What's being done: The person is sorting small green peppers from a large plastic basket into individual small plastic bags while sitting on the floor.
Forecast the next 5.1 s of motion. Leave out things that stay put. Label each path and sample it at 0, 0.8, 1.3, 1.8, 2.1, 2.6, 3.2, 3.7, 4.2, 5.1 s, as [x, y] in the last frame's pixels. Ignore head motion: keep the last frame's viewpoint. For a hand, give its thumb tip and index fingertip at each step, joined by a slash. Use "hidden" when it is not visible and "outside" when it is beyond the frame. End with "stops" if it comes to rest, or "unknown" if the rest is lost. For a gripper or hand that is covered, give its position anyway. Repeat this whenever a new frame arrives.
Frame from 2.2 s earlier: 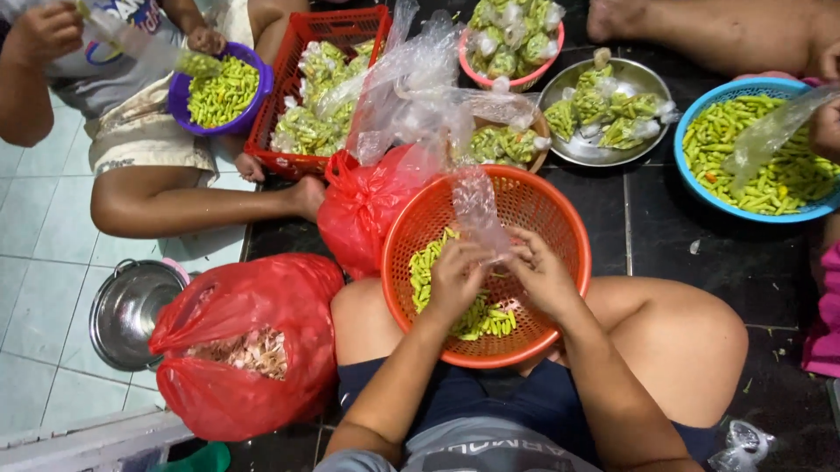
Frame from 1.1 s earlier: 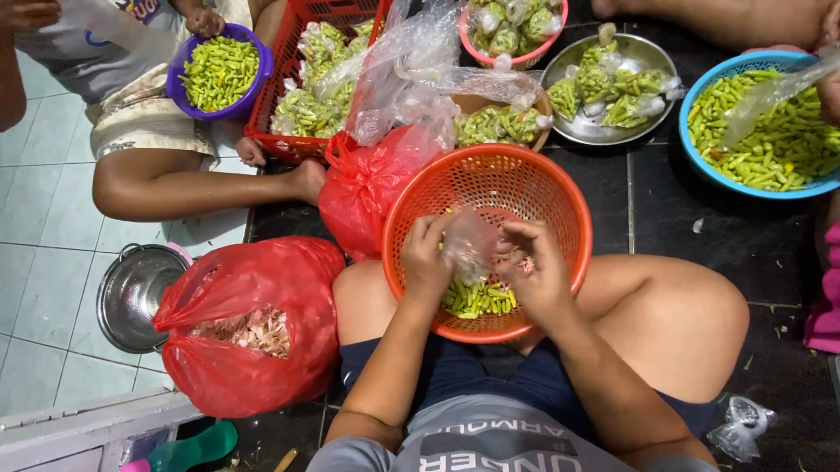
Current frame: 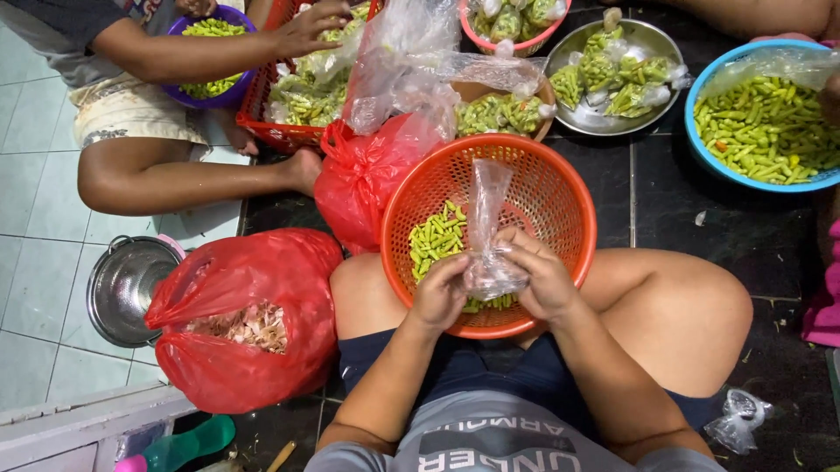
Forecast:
small clear plastic bag: [488, 243] [480, 257] [474, 253] [486, 261] [472, 252] [480, 268] [473, 238] [467, 236] [475, 240] [468, 242]
handful of small green peppers: hidden hidden hidden hidden hidden hidden hidden [529, 303] [523, 264] [450, 224]
left hand: [464, 256]/[474, 261] [459, 252]/[465, 261] [460, 261]/[452, 250] [483, 274]/[481, 261] [472, 257]/[469, 244] [487, 293]/[483, 224] [503, 253]/[448, 202] [495, 253]/[440, 198] [493, 257]/[455, 194] [496, 253]/[447, 198]
right hand: [507, 246]/[499, 244] [482, 286]/[483, 279] [480, 281]/[483, 263] [501, 261]/[500, 228] [483, 266]/[476, 266] [494, 277]/[481, 249] [504, 263]/[496, 231] [516, 319]/[503, 284] [537, 271]/[519, 262] [467, 242]/[452, 234]

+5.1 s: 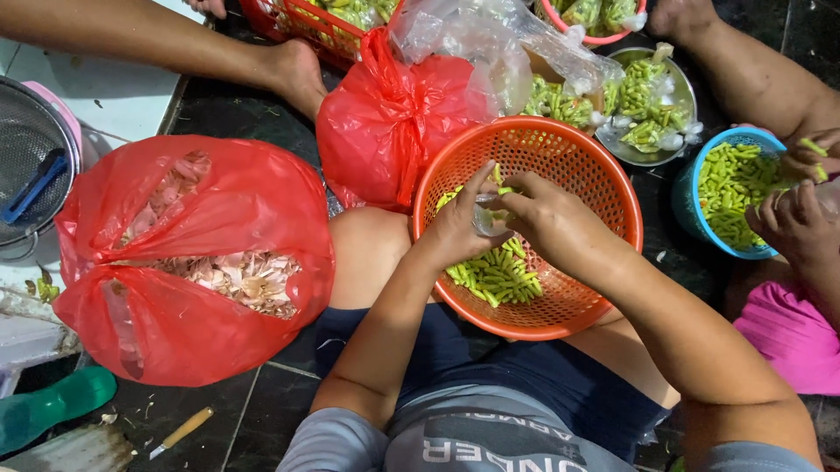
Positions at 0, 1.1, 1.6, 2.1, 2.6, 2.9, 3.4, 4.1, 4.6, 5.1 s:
left hand: [508, 236]/[488, 163] [504, 226]/[483, 156] [502, 230]/[493, 161] [504, 235]/[499, 165] [501, 230]/[496, 164] [497, 224]/[487, 191] [486, 218]/[498, 198] [478, 214]/[483, 201] [486, 208]/[479, 199] [485, 197]/[478, 197]
right hand: [512, 222]/[499, 209] [481, 285]/[482, 259] [553, 247]/[541, 241] [512, 222]/[500, 221] [504, 212]/[500, 193] [503, 205]/[507, 201] [503, 208]/[505, 208] [509, 217]/[514, 205] [472, 282]/[483, 254] [504, 282]/[502, 271]

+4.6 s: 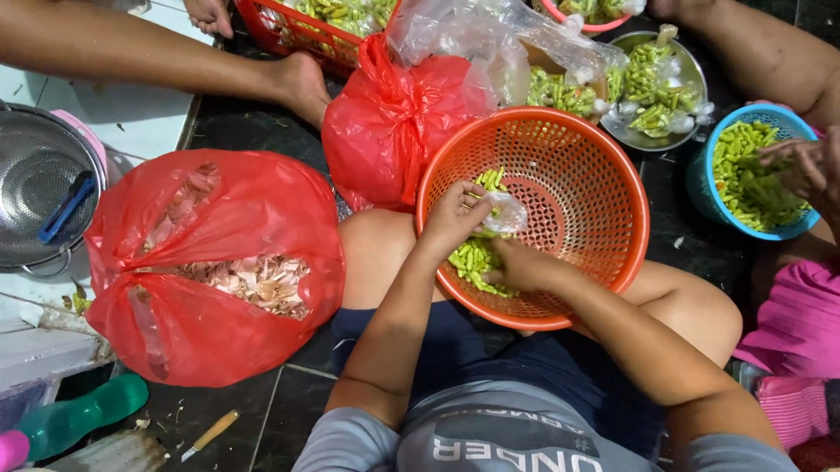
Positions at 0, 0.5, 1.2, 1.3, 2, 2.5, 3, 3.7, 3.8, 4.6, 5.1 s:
small clear plastic bag: [504, 214] [498, 213] [487, 213] [490, 212] [499, 207] [510, 214] [534, 214] [541, 222] [528, 239] [527, 251] [526, 251]
left hand: [490, 205]/[483, 196] [488, 195]/[482, 194] [484, 192]/[478, 191] [482, 192]/[477, 190] [509, 235]/[490, 164] [496, 242]/[511, 238] [515, 243]/[520, 234] [515, 258]/[518, 255] [509, 261]/[518, 252] [507, 235]/[504, 254] [509, 224]/[509, 240]
right hand: [480, 279]/[491, 250] [510, 278]/[508, 268] [510, 223]/[494, 212] [511, 214]/[496, 199] [510, 203]/[506, 195] [519, 265]/[500, 205] [625, 166]/[628, 152] [661, 131]/[637, 117] [575, 212]/[543, 178] [557, 262]/[563, 257] [543, 276]/[535, 240]

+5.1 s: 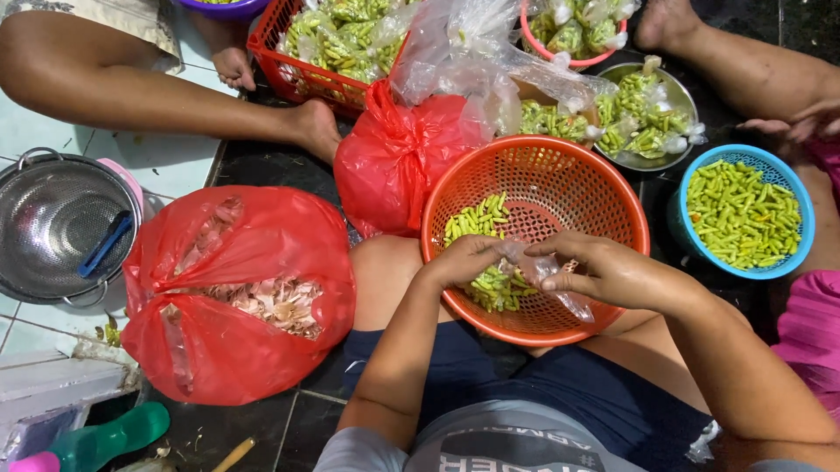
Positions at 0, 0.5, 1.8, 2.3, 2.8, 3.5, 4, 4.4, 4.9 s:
small clear plastic bag: [528, 267] [508, 268] [533, 235] [503, 223] [569, 299] [529, 274] [520, 274] [508, 278] [513, 285]
left hand: [510, 243]/[512, 258] [494, 238]/[507, 248] [515, 248]/[501, 227] [492, 233]/[512, 250] [530, 315]/[540, 313] [516, 281]/[536, 249] [498, 253]/[475, 220] [501, 268]/[484, 217] [509, 277]/[525, 247]
right hand: [543, 289]/[535, 255] [526, 275]/[521, 254] [558, 205]/[535, 209] [535, 250]/[512, 280] [542, 276]/[550, 310] [519, 271]/[524, 255] [512, 271]/[514, 264] [524, 271]/[519, 251] [510, 277]/[516, 251]

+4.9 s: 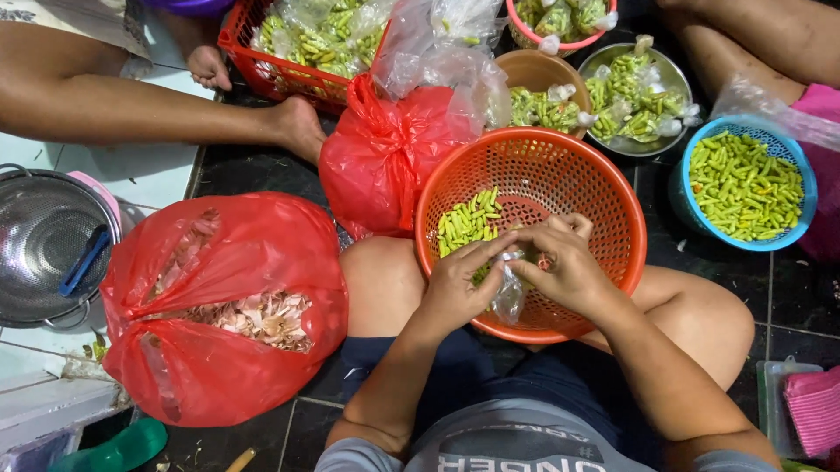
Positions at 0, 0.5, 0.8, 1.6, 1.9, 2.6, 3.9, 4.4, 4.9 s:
small clear plastic bag: [507, 278] [500, 271] [500, 272] [508, 256] [506, 245] [519, 87] [506, 97] stops
small clear plastic bag: hidden hidden hidden hidden hidden hidden [474, 194] [485, 219] [496, 239]
left hand: [504, 267]/[519, 236] [511, 275]/[504, 222] [510, 273]/[510, 224] [515, 271]/[513, 255] [508, 251]/[502, 230] [481, 224]/[482, 209] [483, 235]/[483, 226] [504, 248]/[491, 246] [495, 254]/[486, 243]
right hand: [506, 266]/[511, 239] [513, 254]/[519, 255] [521, 267]/[519, 264] [514, 263]/[523, 262] [526, 229]/[534, 223] [534, 65]/[541, 53] [520, 220]/[513, 219] [505, 239]/[507, 238] [511, 241]/[512, 243]

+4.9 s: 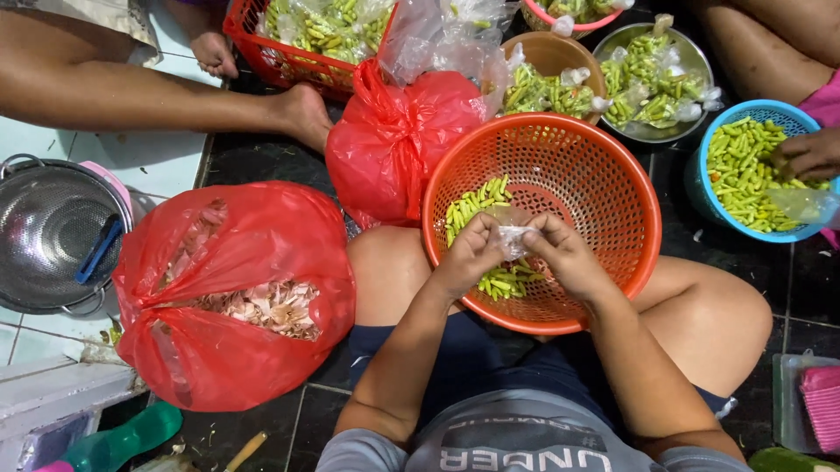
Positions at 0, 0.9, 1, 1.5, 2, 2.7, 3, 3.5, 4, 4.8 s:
small clear plastic bag: [509, 232] [524, 239] [524, 239] [518, 247] [505, 254] [477, 219] stops
handful of small green peppers: hidden hidden hidden hidden hidden hidden hidden [523, 236] [495, 215] [478, 221]
left hand: [508, 248]/[499, 236] [506, 246]/[515, 236] [507, 251]/[509, 237] [520, 257]/[517, 241] [522, 289]/[524, 213] [505, 237]/[460, 185] [510, 239]/[469, 184] [508, 235]/[474, 180] [507, 243]/[479, 182] [508, 235]/[476, 180]
right hand: [525, 234]/[526, 237] [537, 243]/[545, 210] [535, 243]/[534, 216] [525, 257]/[532, 244] [514, 269]/[503, 251] [471, 239]/[466, 200] [482, 255]/[472, 229] [519, 243]/[511, 228] [521, 237]/[493, 226] [517, 252]/[523, 225]

